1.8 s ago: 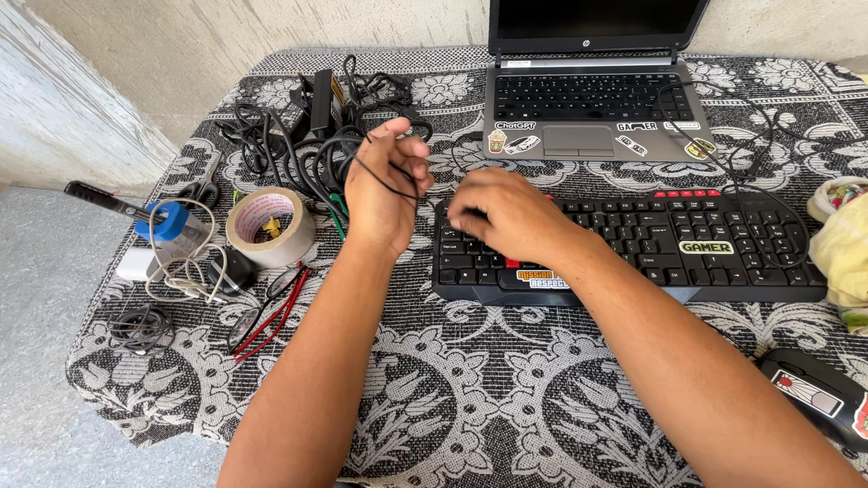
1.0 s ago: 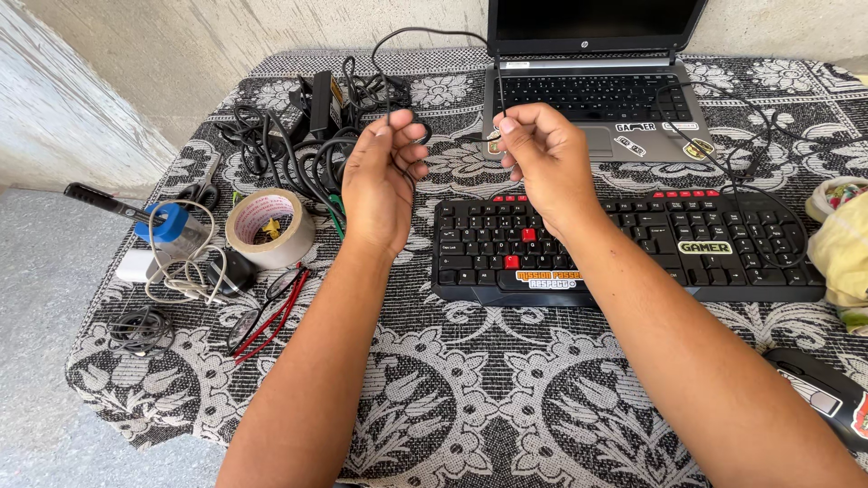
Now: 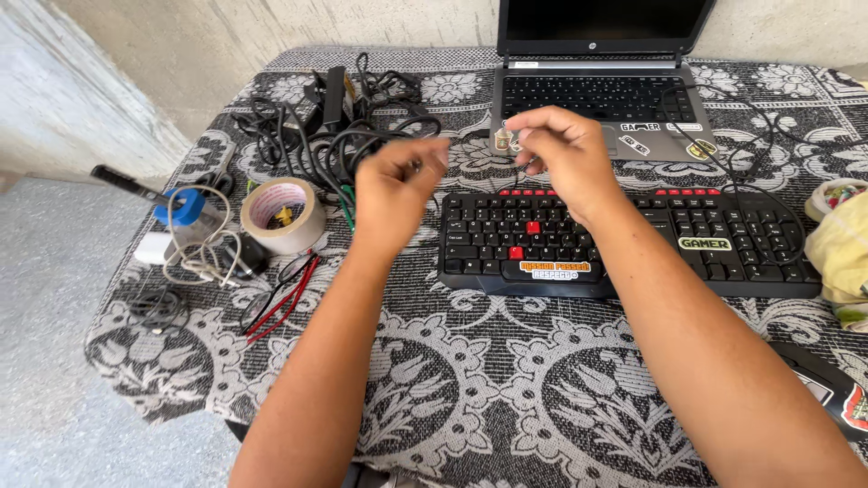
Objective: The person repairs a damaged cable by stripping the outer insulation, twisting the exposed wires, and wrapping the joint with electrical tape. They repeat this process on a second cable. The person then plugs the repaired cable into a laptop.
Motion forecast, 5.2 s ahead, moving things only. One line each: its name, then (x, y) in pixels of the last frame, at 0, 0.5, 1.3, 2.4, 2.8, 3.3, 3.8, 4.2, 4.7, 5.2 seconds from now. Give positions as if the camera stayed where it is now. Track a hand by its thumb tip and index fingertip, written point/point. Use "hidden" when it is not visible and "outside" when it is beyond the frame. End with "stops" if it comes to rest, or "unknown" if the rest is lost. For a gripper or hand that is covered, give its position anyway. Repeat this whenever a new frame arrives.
thin black cable: (513, 176) (495, 170) (464, 158) stops
roll of clear tape: (282, 214) (282, 214) (288, 188) (467, 130) (465, 135) (474, 164) (485, 205) (492, 200) (503, 195) (504, 196)
left hand: (441, 160)/(448, 152) (354, 231)/(365, 217) (288, 216)/(272, 198) (446, 153)/(439, 133) (434, 154)/(430, 144) (452, 176)/(435, 150) (479, 194)/(482, 180) (468, 195)/(480, 174) (484, 231)/(487, 164) (465, 187)/(472, 175)
right hand: (524, 134)/(510, 128) (471, 160)/(460, 154) (396, 235)/(389, 220) (476, 181)/(471, 155) (477, 185)/(470, 156) (504, 174)/(476, 144) (507, 192)/(489, 191) (528, 177)/(500, 177) (549, 161)/(519, 165) (549, 160)/(517, 165)

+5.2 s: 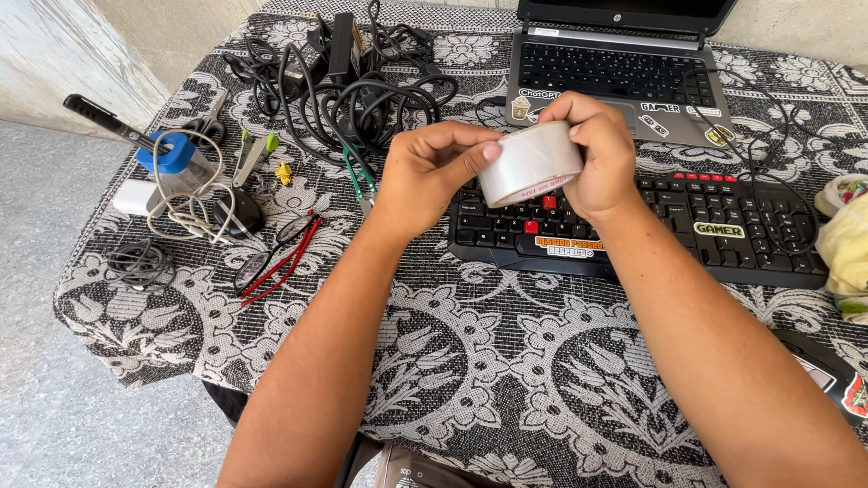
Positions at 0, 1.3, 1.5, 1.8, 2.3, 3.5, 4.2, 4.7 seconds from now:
roll of clear tape: (530, 164) (520, 153) (523, 155) (524, 151) (508, 134) (346, 244) (315, 252) (322, 237)
green-handled snips: (359, 178) (359, 178) (359, 178) (359, 178) (359, 178) (359, 178) (360, 178) (393, 144)
left hand: (495, 148)/(503, 137) (490, 160)/(475, 161) (492, 148)/(476, 153) (495, 151)/(482, 152) (473, 143)/(458, 143) (322, 239)/(291, 215) (287, 238)/(253, 224) (290, 220)/(253, 212)
right hand: (581, 129)/(546, 132) (547, 129)/(539, 130) (548, 131)/(542, 134) (523, 134)/(538, 137) (485, 137)/(508, 134) (386, 203)/(370, 197) (406, 182)/(380, 190) (413, 119)/(413, 119)

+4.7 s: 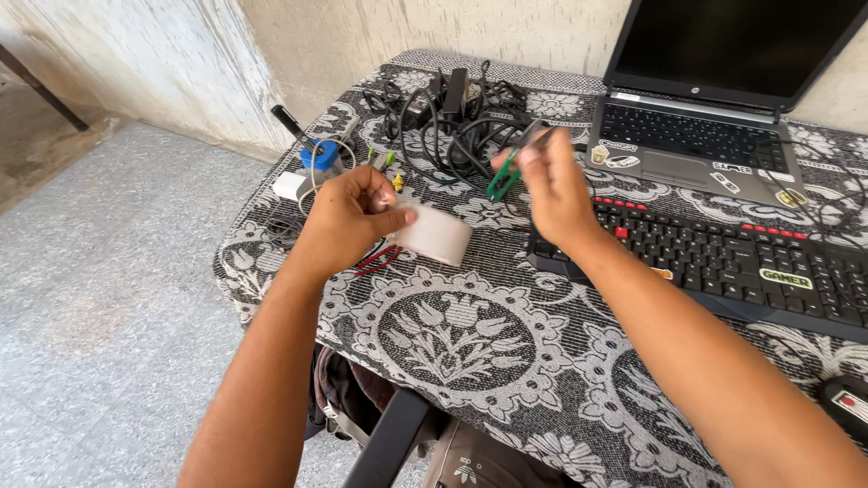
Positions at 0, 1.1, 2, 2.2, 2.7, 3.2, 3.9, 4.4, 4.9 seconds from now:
roll of clear tape: (433, 233) (471, 210) stops
green-handled snips: (514, 163) (464, 275) (484, 283) (478, 281) (480, 276) (471, 272) (468, 272) (463, 262) (456, 256)
left hand: (411, 216)/(386, 206) (439, 229)/(424, 229) (419, 230)/(421, 226) stops
right hand: (526, 149)/(524, 149) (467, 288)/(469, 280) (487, 281)/(467, 293) (481, 264)/(455, 295) (481, 260)/(462, 288) (471, 256)/(459, 284) (469, 256)/(459, 285) (464, 244)/(454, 272) (457, 238)/(449, 267)

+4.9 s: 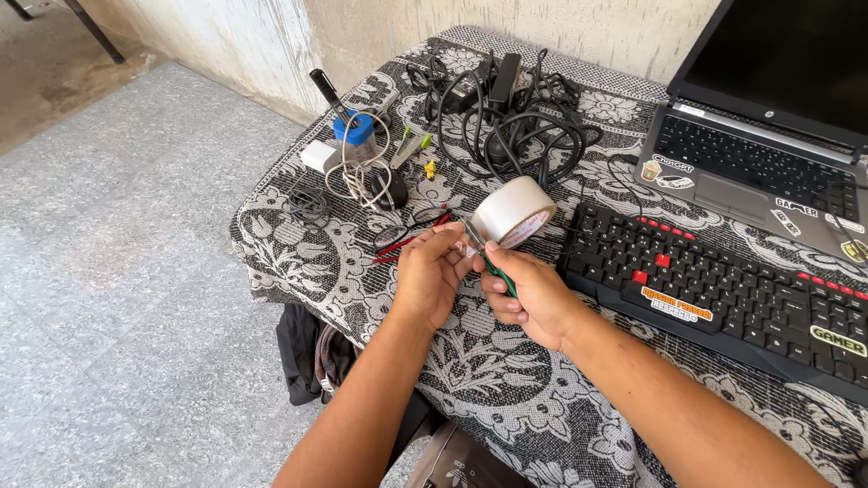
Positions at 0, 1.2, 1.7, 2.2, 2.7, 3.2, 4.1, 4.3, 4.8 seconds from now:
thin black cable: (617, 178) (617, 178) (617, 178) (617, 178) (617, 178) (617, 178) (617, 178) (617, 178) (598, 197)
roll of clear tape: (514, 213) (515, 211) (518, 211) (453, 179) (446, 201) (451, 213) stops
green-handled snips: (491, 263) (554, 185) (567, 200) (498, 246) (497, 267) (526, 284) stops
small piece of clear tape: hidden hidden hidden hidden hidden (618, 203) (647, 173) (673, 170) (665, 174)
left hand: (452, 227)/(462, 229) (450, 227)/(450, 224) (519, 229)/(478, 154) (438, 161)/(383, 121) (429, 176)/(378, 146) (471, 184)/(438, 138) (607, 191)/(604, 168) (587, 263)/(585, 229) (590, 213)/(591, 173)
right hand: (493, 243)/(480, 271) (565, 204)/(540, 213) (567, 216)/(547, 217) (497, 265)/(513, 251) (488, 282)/(508, 246) (616, 206)/(613, 193) (655, 178)/(654, 180) (682, 177)/(676, 180) (623, 232)/(640, 204)

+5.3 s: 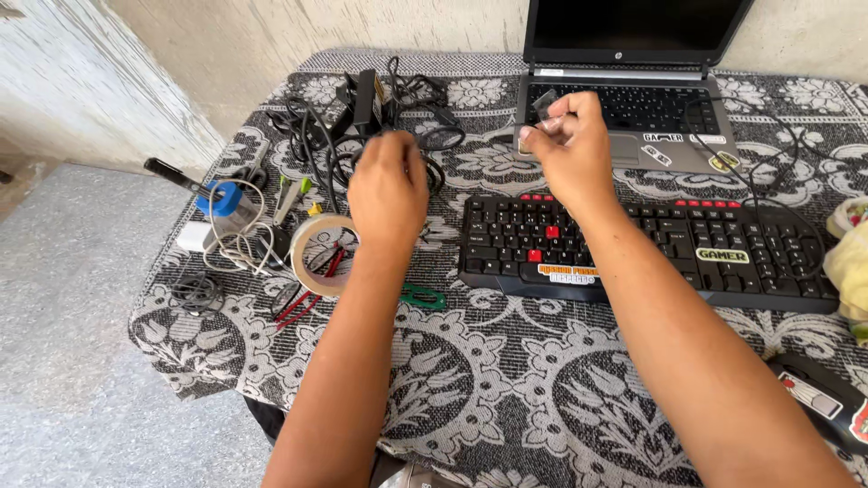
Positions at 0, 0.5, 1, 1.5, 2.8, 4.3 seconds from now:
thin black cable: (431, 152) (490, 69) (480, 98) (505, 71) (500, 137) (471, 118)
small piece of clear tape: (545, 103) (557, 25) (507, 56) (558, 44) (577, 46) (509, 84)
left hand: (412, 146)/(408, 144) (458, 57)/(454, 22) (464, 48)/(461, 24) (495, 102)/(483, 104) (462, 102)/(450, 115) (458, 109)/(449, 89)
right hand: (523, 130)/(553, 111) (526, 95)/(557, 38) (519, 72)/(499, 71) (528, 74)/(548, 55) (557, 96)/(592, 56) (481, 130)/(509, 95)

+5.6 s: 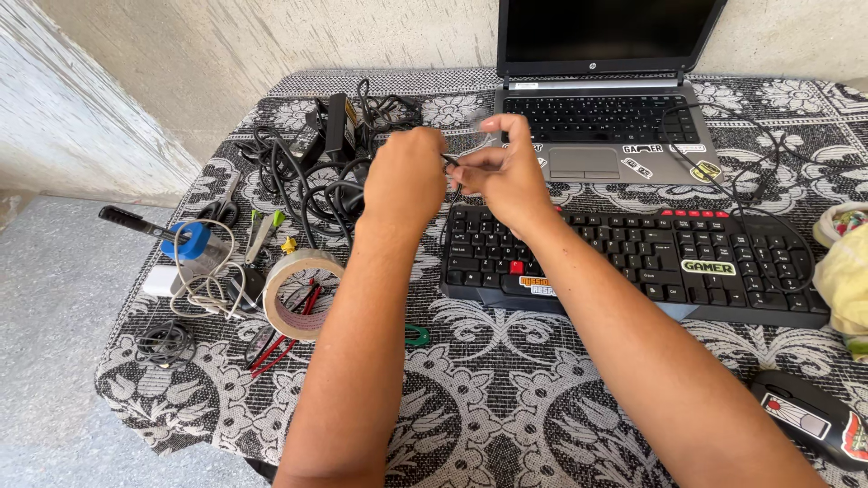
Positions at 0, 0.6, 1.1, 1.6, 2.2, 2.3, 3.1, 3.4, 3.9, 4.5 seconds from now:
thin black cable: (450, 161) (449, 174) (434, 182) (433, 177) (436, 186) (437, 186) (436, 183) (448, 178) (461, 170) (451, 164)
small piece of clear tape: (483, 119) (483, 131) (470, 133) (455, 142) (469, 131) (482, 123) (474, 140) (504, 118) (502, 119) (504, 109)
left hand: (437, 168)/(438, 158) (461, 205)/(437, 170) (438, 192)/(440, 177) (434, 188)/(439, 175) (431, 177)/(449, 165) (427, 179)/(446, 167) (449, 189)/(457, 179) (456, 195)/(457, 179) (451, 180)/(454, 183) (415, 171)/(440, 189)
right hand: (455, 169)/(484, 131) (465, 171)/(489, 135) (454, 176)/(473, 142) (455, 190)/(462, 146) (456, 188)/(475, 137) (462, 183)/(484, 131) (455, 177)/(481, 145) (485, 148)/(513, 119) (497, 129)/(510, 121) (476, 149)/(510, 117)

